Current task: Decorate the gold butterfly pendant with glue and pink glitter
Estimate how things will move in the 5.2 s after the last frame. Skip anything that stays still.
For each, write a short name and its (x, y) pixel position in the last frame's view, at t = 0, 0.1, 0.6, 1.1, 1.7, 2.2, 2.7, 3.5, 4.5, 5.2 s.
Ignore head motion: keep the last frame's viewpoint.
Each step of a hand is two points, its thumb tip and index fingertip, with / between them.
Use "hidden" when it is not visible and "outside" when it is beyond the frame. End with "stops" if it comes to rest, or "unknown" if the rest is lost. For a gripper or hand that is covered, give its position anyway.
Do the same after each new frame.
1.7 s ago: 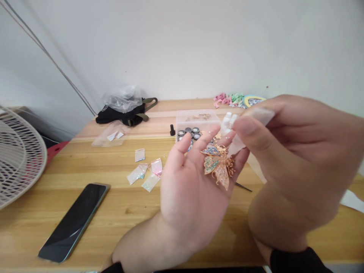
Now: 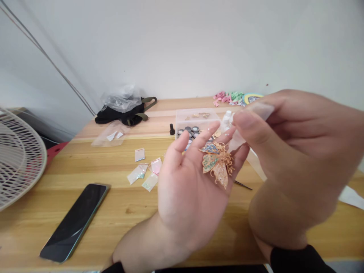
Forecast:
gold butterfly pendant: (218, 162) (218, 161) (219, 162) (217, 161) (214, 158) (205, 168) (183, 189) (166, 193) (146, 196) (181, 203)
small bag of pink glitter: (250, 124) (250, 125) (256, 125) (249, 128) (269, 118) (255, 125) (208, 181) (183, 189) (169, 175) (169, 175)
metal tweezers: (241, 184) (241, 184) (241, 184) (241, 184) (241, 184) (241, 184) (241, 184) (241, 184) (241, 184) (231, 184)
left hand: (191, 128)/(221, 120) (190, 127)/(221, 120) (189, 128)/(220, 119) (189, 127)/(221, 119) (188, 126)/(213, 120) (188, 144)/(209, 139) (170, 173)/(183, 168) (147, 180)/(163, 169) (125, 185)/(143, 173) (167, 183)/(183, 176)
right hand: (232, 114)/(241, 146) (234, 113)/(242, 145) (239, 103)/(238, 132) (225, 115)/(236, 142) (261, 88)/(248, 114) (243, 116)/(237, 119) (207, 186)/(204, 172) (182, 195)/(183, 186) (182, 178)/(172, 169) (234, 182)/(234, 183)

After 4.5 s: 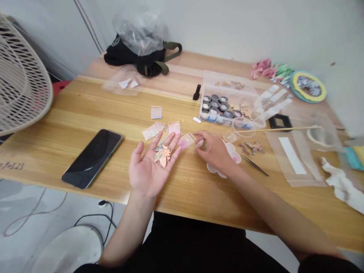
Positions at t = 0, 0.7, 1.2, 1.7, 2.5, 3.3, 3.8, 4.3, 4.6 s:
gold butterfly pendant: (163, 155) (197, 169) (213, 162) (211, 165) (212, 165) (216, 164) (228, 168) (230, 169) (231, 170)
left hand: (145, 137)/(160, 132) (188, 148)/(202, 146) (205, 143)/(214, 141) (204, 146)/(209, 143) (205, 147)/(212, 143) (207, 147)/(215, 143) (217, 148)/(232, 146) (218, 149)/(235, 146) (219, 149)/(237, 147)
right hand: (199, 148)/(191, 136) (252, 164)/(250, 165) (256, 161)/(245, 158) (257, 163)/(248, 161) (254, 162)/(244, 160) (260, 165)/(252, 164) (255, 170)/(247, 170) stops

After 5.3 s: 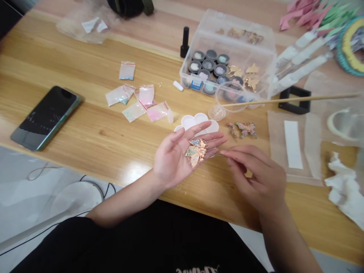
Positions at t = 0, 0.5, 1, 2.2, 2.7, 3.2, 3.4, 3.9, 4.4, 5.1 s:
gold butterfly pendant: (196, 152) (197, 152) (196, 152) (187, 145) (185, 144) (187, 144) (191, 148) (193, 149) (193, 150) (186, 145)
metal tweezers: (224, 154) (224, 155) (224, 155) (239, 146) (237, 147) (239, 149) (229, 153) (224, 153) (225, 154) (237, 147)
left hand: (186, 123)/(212, 124) (186, 123)/(212, 124) (187, 123)/(213, 123) (174, 120)/(196, 116) (172, 120)/(191, 115) (174, 120)/(196, 116) (178, 121)/(203, 118) (179, 122)/(206, 120) (180, 122)/(207, 121) (172, 118)/(195, 115)
right hand: (230, 157)/(220, 156) (229, 159)/(220, 157) (229, 160)/(219, 158) (244, 149)/(232, 145) (239, 149)/(226, 144) (243, 151)/(234, 148) (233, 157)/(223, 153) (228, 158)/(218, 155) (229, 159)/(218, 155) (240, 148)/(230, 146)

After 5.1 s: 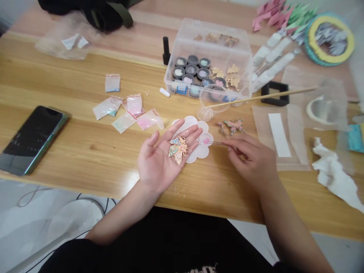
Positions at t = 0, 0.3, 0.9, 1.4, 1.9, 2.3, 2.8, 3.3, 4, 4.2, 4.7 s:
gold butterfly pendant: (179, 149) (179, 149) (179, 149) (178, 149) (182, 152) (183, 153) (183, 153) (179, 149) (179, 149) (180, 150) (185, 154)
metal tweezers: (227, 145) (226, 145) (227, 145) (226, 145) (217, 151) (215, 151) (219, 152) (228, 144) (228, 144) (227, 149) (215, 152)
left hand: (160, 125)/(184, 119) (160, 126)/(184, 119) (159, 126)/(183, 118) (159, 126)/(184, 121) (166, 128)/(191, 121) (166, 128)/(192, 123) (167, 129)/(192, 123) (160, 126)/(185, 119) (160, 126)/(185, 121) (163, 127)/(187, 120) (166, 128)/(194, 122)
right hand: (231, 145)/(220, 145) (227, 146)/(217, 145) (228, 146)/(218, 145) (229, 146)/(219, 145) (221, 154)/(209, 151) (219, 154)/(209, 152) (223, 155)/(212, 153) (231, 145)/(221, 143) (230, 146)/(221, 144) (230, 151)/(221, 148) (220, 155)/(209, 154)

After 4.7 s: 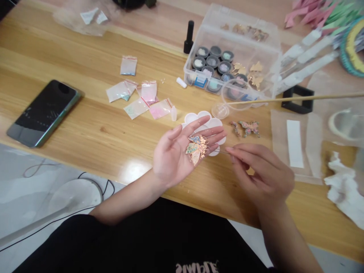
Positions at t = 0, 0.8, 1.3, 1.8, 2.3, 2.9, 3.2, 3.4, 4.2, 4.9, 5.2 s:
metal tweezers: (230, 152) (230, 152) (242, 144) (241, 144) (241, 143) (241, 143) (243, 143) (239, 149) (239, 148) (241, 143) (241, 143)
left hand: (183, 119)/(211, 117) (183, 120)/(212, 118) (179, 118)/(203, 115) (178, 118)/(204, 113) (178, 118)/(205, 115) (179, 119)/(206, 117) (179, 119)/(203, 115) (180, 119)/(206, 115) (181, 120)/(207, 116) (178, 118)/(199, 115) (179, 119)/(200, 116)
right hand: (233, 155)/(223, 153) (234, 155)/(223, 150) (246, 146)/(237, 142) (245, 146)/(235, 142) (247, 146)/(237, 142) (245, 146)/(235, 142) (248, 146)/(239, 141) (240, 152)/(231, 147) (242, 150)/(232, 147) (244, 146)/(234, 142) (245, 146)/(236, 142)

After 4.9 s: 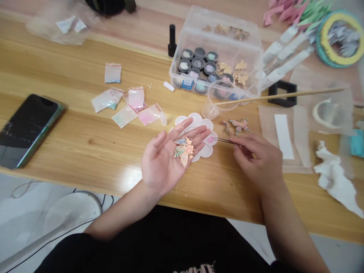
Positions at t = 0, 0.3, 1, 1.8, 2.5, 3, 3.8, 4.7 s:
metal tweezers: (233, 142) (233, 142) (232, 142) (233, 142) (227, 154) (220, 155) stops
left hand: (167, 124)/(189, 117) (168, 125)/(190, 119) (167, 125)/(191, 119) (167, 125)/(194, 118) (170, 125)/(197, 119) (172, 125)/(201, 122) stops
right hand: (236, 144)/(227, 141) (237, 144)/(228, 141) (237, 144)/(228, 140) (237, 143)/(228, 141) (229, 155)/(221, 152) (224, 157)/(213, 153) stops

